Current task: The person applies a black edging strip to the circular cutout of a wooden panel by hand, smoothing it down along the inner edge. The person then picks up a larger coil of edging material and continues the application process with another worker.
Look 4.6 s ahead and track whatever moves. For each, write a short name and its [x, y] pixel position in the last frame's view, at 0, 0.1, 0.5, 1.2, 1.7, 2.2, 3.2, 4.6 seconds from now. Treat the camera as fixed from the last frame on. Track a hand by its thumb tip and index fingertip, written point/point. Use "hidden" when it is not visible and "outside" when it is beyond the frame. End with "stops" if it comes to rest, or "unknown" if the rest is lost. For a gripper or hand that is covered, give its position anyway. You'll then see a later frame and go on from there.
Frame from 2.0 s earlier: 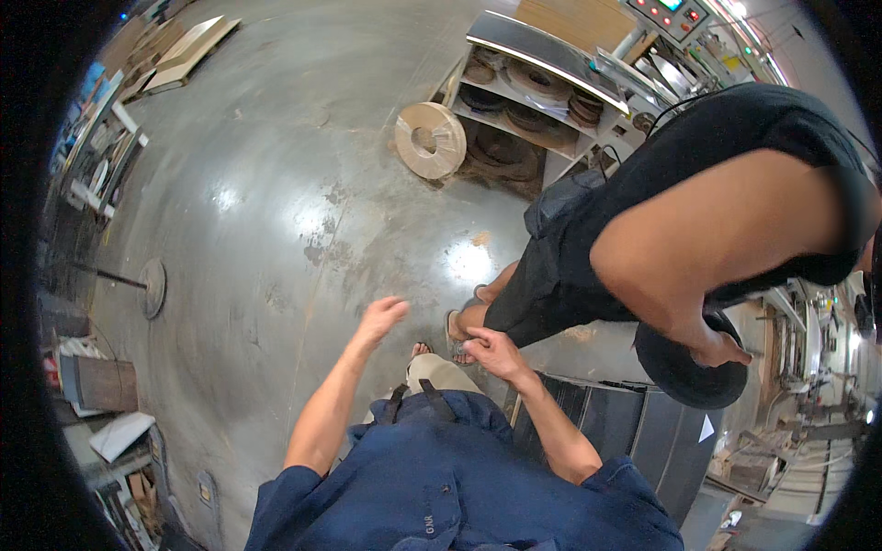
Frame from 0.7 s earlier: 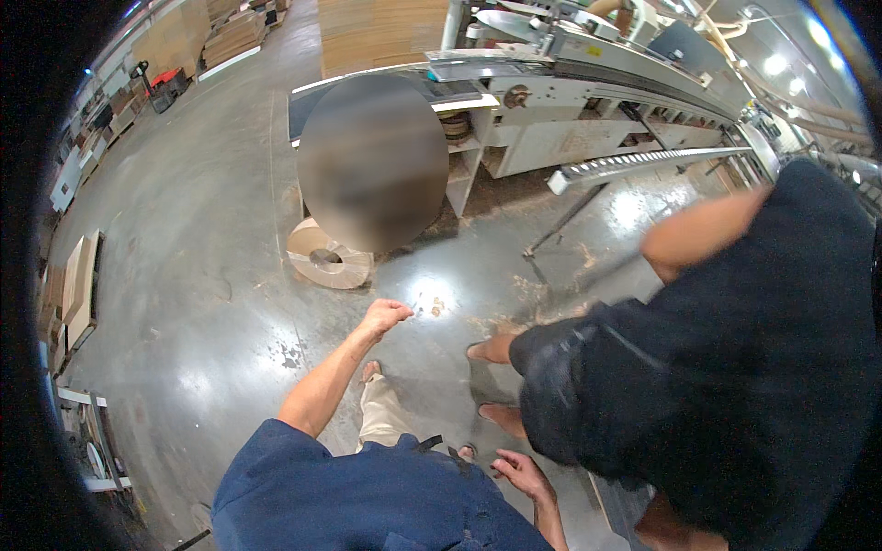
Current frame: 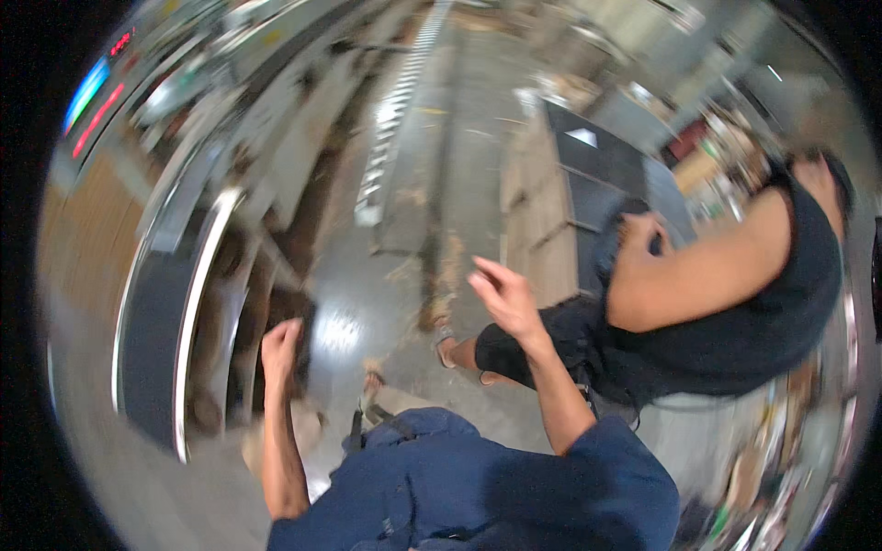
short black edging strip: hidden hidden hidden hidden hidden hidden [643, 282] [452, 531]
left hand: [301, 324]/[304, 324] [330, 289]/[334, 288] [551, 194]/[554, 193] [657, 244]/[654, 244] [649, 251]/[650, 253] [650, 265]/[648, 267] [645, 266]/[646, 261] [469, 518]/[465, 510]
right hand: [476, 281]/[481, 262] [494, 232]/[504, 215] [589, 218]/[600, 214] [650, 271]/[656, 263] [650, 274]/[655, 261] [666, 261]/[665, 263] [644, 294]/[640, 295] [432, 549]/[431, 545]

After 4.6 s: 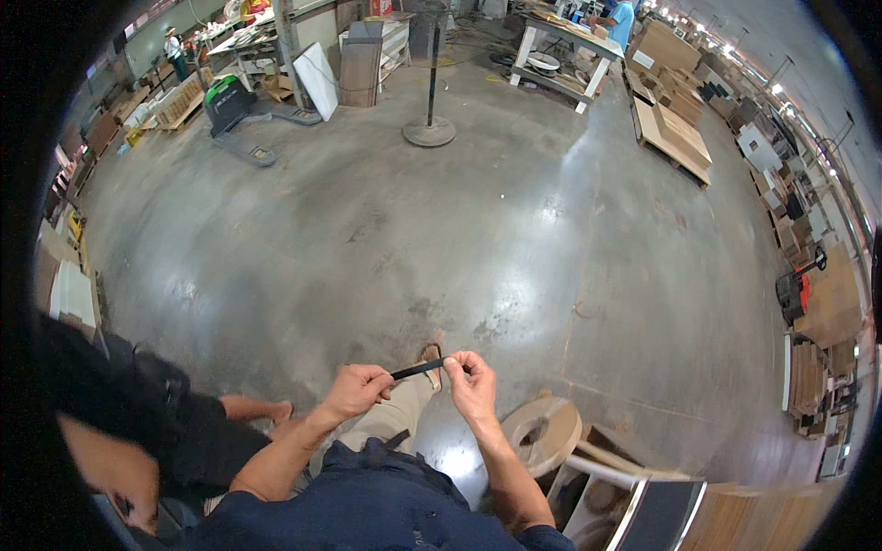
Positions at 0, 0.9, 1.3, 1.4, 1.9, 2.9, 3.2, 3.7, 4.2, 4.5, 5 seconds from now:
short black edging strip: [418, 369] [549, 147] [547, 108] [540, 107] [483, 84] [462, 58] [479, 70] [479, 71] [497, 43] [489, 27] [482, 11]
large black edging coil: hidden [500, 57] [500, 57] [500, 57] [500, 57] [498, 53] [500, 63] [497, 62] [500, 42] [488, 22] [490, 9]
left hand: [391, 377]/[392, 386] [533, 148]/[530, 155] [553, 109]/[552, 111] [549, 105]/[547, 108] [487, 85]/[486, 88] [466, 57]/[465, 61] [480, 69]/[481, 72] [486, 69]/[486, 73] [498, 41]/[499, 43] [491, 26]/[490, 28] [487, 12]/[486, 13]
right hand: [450, 357]/[449, 360] [568, 143]/[569, 148] [567, 103]/[565, 106] [574, 101]/[572, 104] [549, 82]/[550, 86] [493, 64]/[501, 68] [490, 70]/[499, 73] [494, 68]/[499, 74] [506, 52]/[504, 56] [494, 32]/[490, 35] [493, 24]/[485, 23]

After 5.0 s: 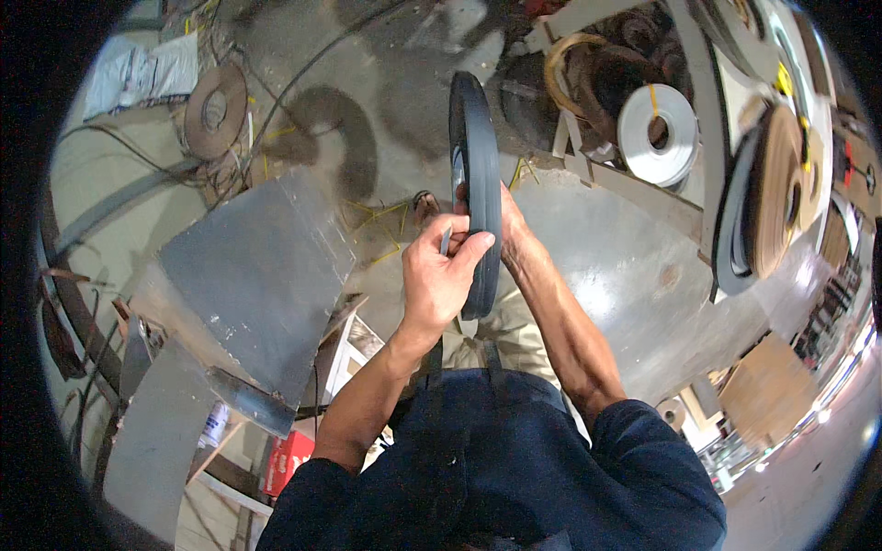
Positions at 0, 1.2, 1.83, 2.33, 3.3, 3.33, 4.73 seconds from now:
short black edging strip: [446, 241] hidden [704, 419] [706, 447] [665, 483] [665, 484] [616, 516]
large black edging coil: [474, 193] [690, 403] [710, 435] [700, 467] [659, 496] [658, 497] [611, 525]
left hand: [487, 236]/[477, 226] [672, 392]/[663, 383] [697, 422]/[702, 426] [702, 448]/[703, 454] [661, 484]/[661, 488] [661, 485]/[660, 489] [613, 517]/[612, 520]
right hand: [492, 154]/[461, 184] [661, 375]/[657, 364] [687, 409]/[692, 402] [685, 448]/[693, 438] [648, 483]/[651, 475] [648, 484]/[651, 476] [604, 516]/[607, 513]

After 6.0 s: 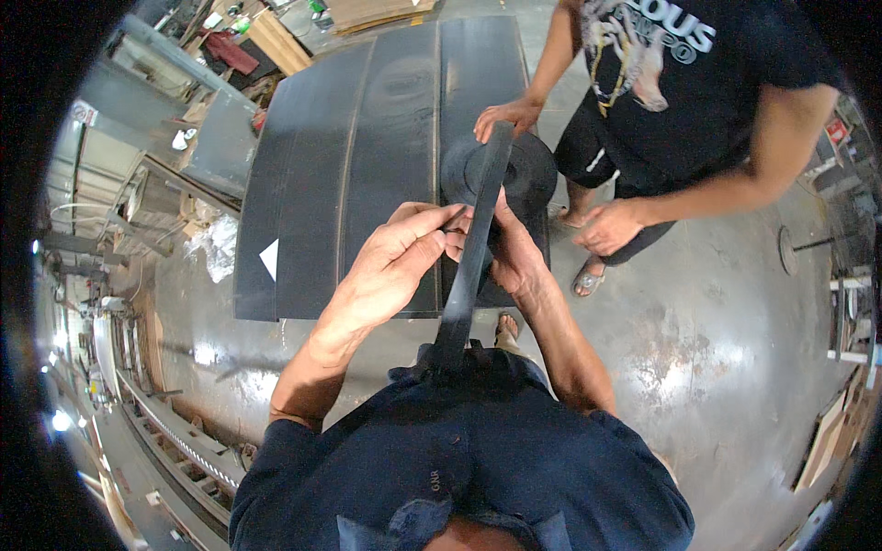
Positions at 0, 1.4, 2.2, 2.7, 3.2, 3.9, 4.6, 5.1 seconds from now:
short black edging strip: [449, 230] hidden [480, 261] hidden hidden [444, 329] [415, 341] [412, 343]
large black edging coil: [475, 248] [475, 258] [509, 232] [475, 262] [446, 275] [465, 281] [452, 281] [434, 282]
left hand: [447, 237]/[459, 211] [461, 263]/[452, 227] [487, 295]/[464, 254] [416, 291]/[412, 278] [405, 325]/[389, 296] [500, 372]/[408, 288] [402, 322]/[382, 289] [393, 330]/[383, 291]
right hand: [500, 191]/[458, 208] [490, 205]/[451, 211] [497, 223]/[453, 228] [471, 207]/[432, 215] [444, 219]/[418, 223] [480, 213]/[418, 244] [430, 223]/[416, 228] [417, 221]/[392, 236]

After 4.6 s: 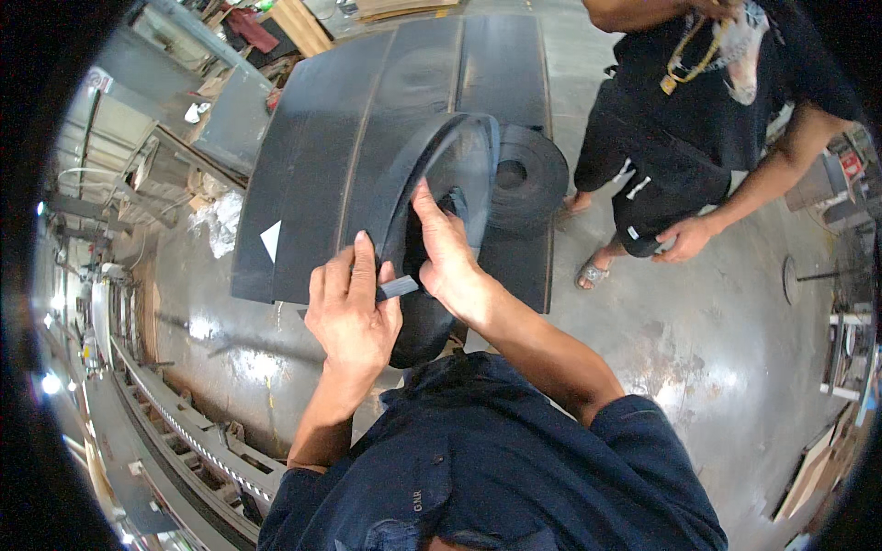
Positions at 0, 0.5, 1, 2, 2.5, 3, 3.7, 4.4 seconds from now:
short black edging strip: [391, 289] [388, 292] [364, 289] [304, 233] [299, 228] [360, 301] [574, 388] [718, 455]
large black edging coil: [434, 234] [416, 233] [407, 244] [374, 221] [369, 222] [369, 218] [369, 218] hidden
left hand: [381, 270]/[364, 232] [372, 279]/[365, 234] [352, 287]/[334, 245] [311, 227]/[317, 223] [305, 225]/[304, 223] [356, 289]/[362, 273] [566, 394]/[586, 387] [717, 446]/[713, 441]
right hand: [421, 181]/[410, 192] [409, 179]/[385, 197] [395, 202]/[390, 204] [336, 202]/[358, 213] [334, 209]/[352, 212] [368, 301]/[378, 299] [574, 390]/[576, 383] [718, 470]/[715, 470]

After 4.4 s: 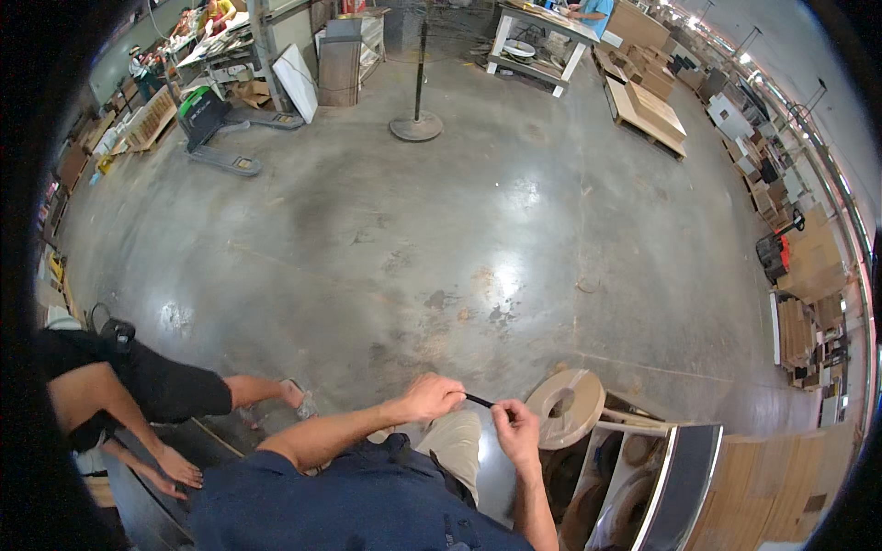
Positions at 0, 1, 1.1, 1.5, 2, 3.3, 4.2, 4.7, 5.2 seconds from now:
short black edging strip: [475, 399] [477, 179] [500, 142] [510, 106] [468, 76] hidden hidden hidden [452, 11]
large black edging coil: hidden hidden hidden hidden [493, 25] [481, 58] [477, 55] [457, 33] outside
left hand: [461, 399]/[455, 400] [476, 186]/[474, 189] [495, 144]/[494, 148] [510, 108]/[510, 109] [471, 79]/[473, 81] [472, 81]/[473, 83] [462, 84]/[462, 86] [451, 55]/[452, 58] [456, 13]/[452, 12]
right hand: [496, 408]/[495, 409] [579, 196]/[577, 202] [585, 201]/[583, 207] [576, 148]/[579, 148] [515, 59]/[515, 63] [481, 74]/[486, 78] [474, 71]/[478, 76] [460, 54]/[460, 63] [445, 24]/[443, 28]

